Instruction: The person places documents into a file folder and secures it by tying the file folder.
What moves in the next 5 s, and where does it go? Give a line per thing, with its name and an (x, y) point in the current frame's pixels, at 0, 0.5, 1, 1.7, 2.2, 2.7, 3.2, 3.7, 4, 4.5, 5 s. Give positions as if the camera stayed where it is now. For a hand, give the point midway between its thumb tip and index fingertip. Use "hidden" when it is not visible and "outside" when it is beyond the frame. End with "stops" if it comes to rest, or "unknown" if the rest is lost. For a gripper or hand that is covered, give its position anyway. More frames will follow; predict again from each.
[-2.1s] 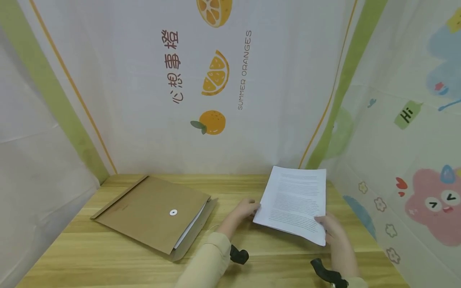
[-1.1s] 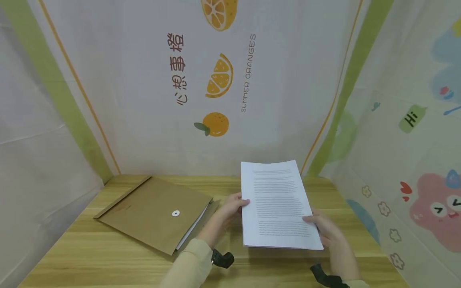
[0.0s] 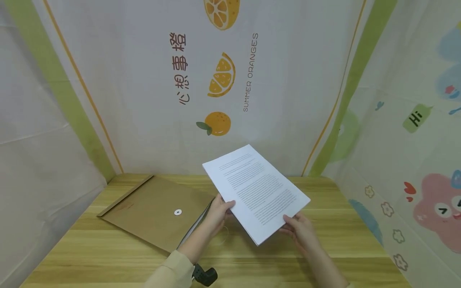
stack of white printed documents: (255, 191) (253, 196) (257, 205) (260, 214) (260, 221) (256, 230) (251, 239) (244, 231) (237, 229) (228, 228) (220, 227)
left hand: (230, 197) (214, 193) (199, 200) (195, 208) (188, 228) (181, 234) (184, 238) (188, 242) (191, 242) stops
right hand: (281, 214) (283, 216) (290, 218) (295, 224) (296, 229) (294, 236) (289, 241) (281, 233) (274, 232) (259, 231) (247, 225)

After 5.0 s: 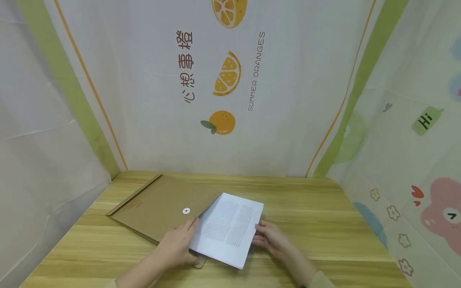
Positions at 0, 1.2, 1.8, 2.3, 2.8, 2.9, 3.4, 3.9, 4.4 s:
stack of white printed documents: (223, 226) (214, 222) (209, 221) (205, 220) (204, 220) (204, 221) (203, 222) hidden hidden
left hand: (195, 242) (194, 243) (196, 244) (196, 243) (197, 245) (197, 245) (198, 245) (199, 244) (168, 221)
right hand: (250, 225) (226, 221) (214, 216) (207, 214) (204, 213) (204, 213) (204, 211) (214, 209) (230, 210)

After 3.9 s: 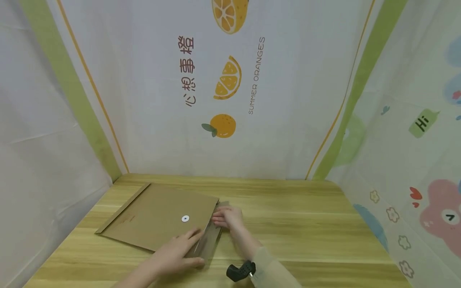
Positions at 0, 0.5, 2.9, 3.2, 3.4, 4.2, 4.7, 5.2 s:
brown string-tie file folder: (162, 219) (162, 220) (167, 216) (172, 215) (178, 208) (205, 186) (218, 187) (232, 191)
left hand: (200, 246) (169, 224) unknown
right hand: (215, 211) (231, 212) (221, 235) (224, 231) (231, 226) (238, 193) (258, 179) (275, 168)

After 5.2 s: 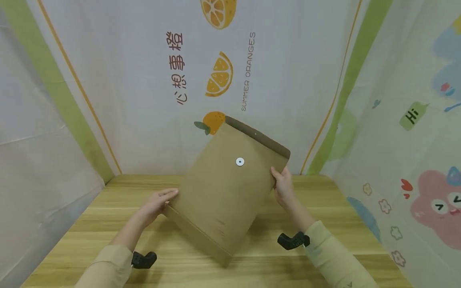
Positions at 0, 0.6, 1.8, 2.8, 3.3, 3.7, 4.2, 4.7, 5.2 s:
brown string-tie file folder: (226, 189) (238, 197) (238, 198) (236, 202) (239, 201) (235, 201) stops
left hand: (175, 191) (195, 186) (203, 153) (204, 151) (207, 150) (203, 150) stops
right hand: (269, 164) (268, 158) (264, 143) (242, 137) (228, 141) (231, 155) (229, 200) (227, 238) (256, 189)

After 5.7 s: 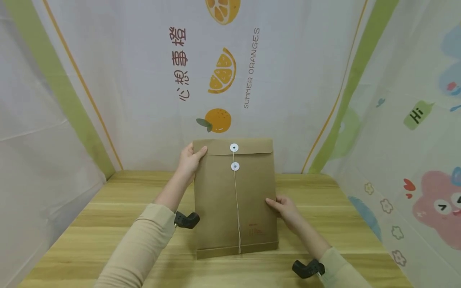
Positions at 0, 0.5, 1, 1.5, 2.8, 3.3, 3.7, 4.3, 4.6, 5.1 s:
brown string-tie file folder: (236, 197) (232, 189) (233, 180) (248, 188) (276, 219) (281, 223) stops
left hand: (202, 147) (187, 147) (180, 155) (191, 171) (225, 229) (230, 231) (234, 234) (236, 223) stops
right hand: (261, 202) (279, 208) (287, 203) (286, 208) (319, 214) (323, 220) (321, 217) (310, 203) (282, 214) (274, 226)

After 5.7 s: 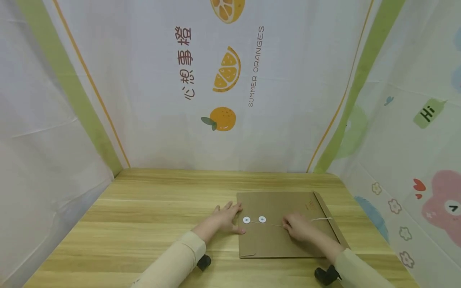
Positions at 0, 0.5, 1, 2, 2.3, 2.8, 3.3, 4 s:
right hand: (282, 228) (273, 210) (252, 205) (246, 203) (250, 206) stops

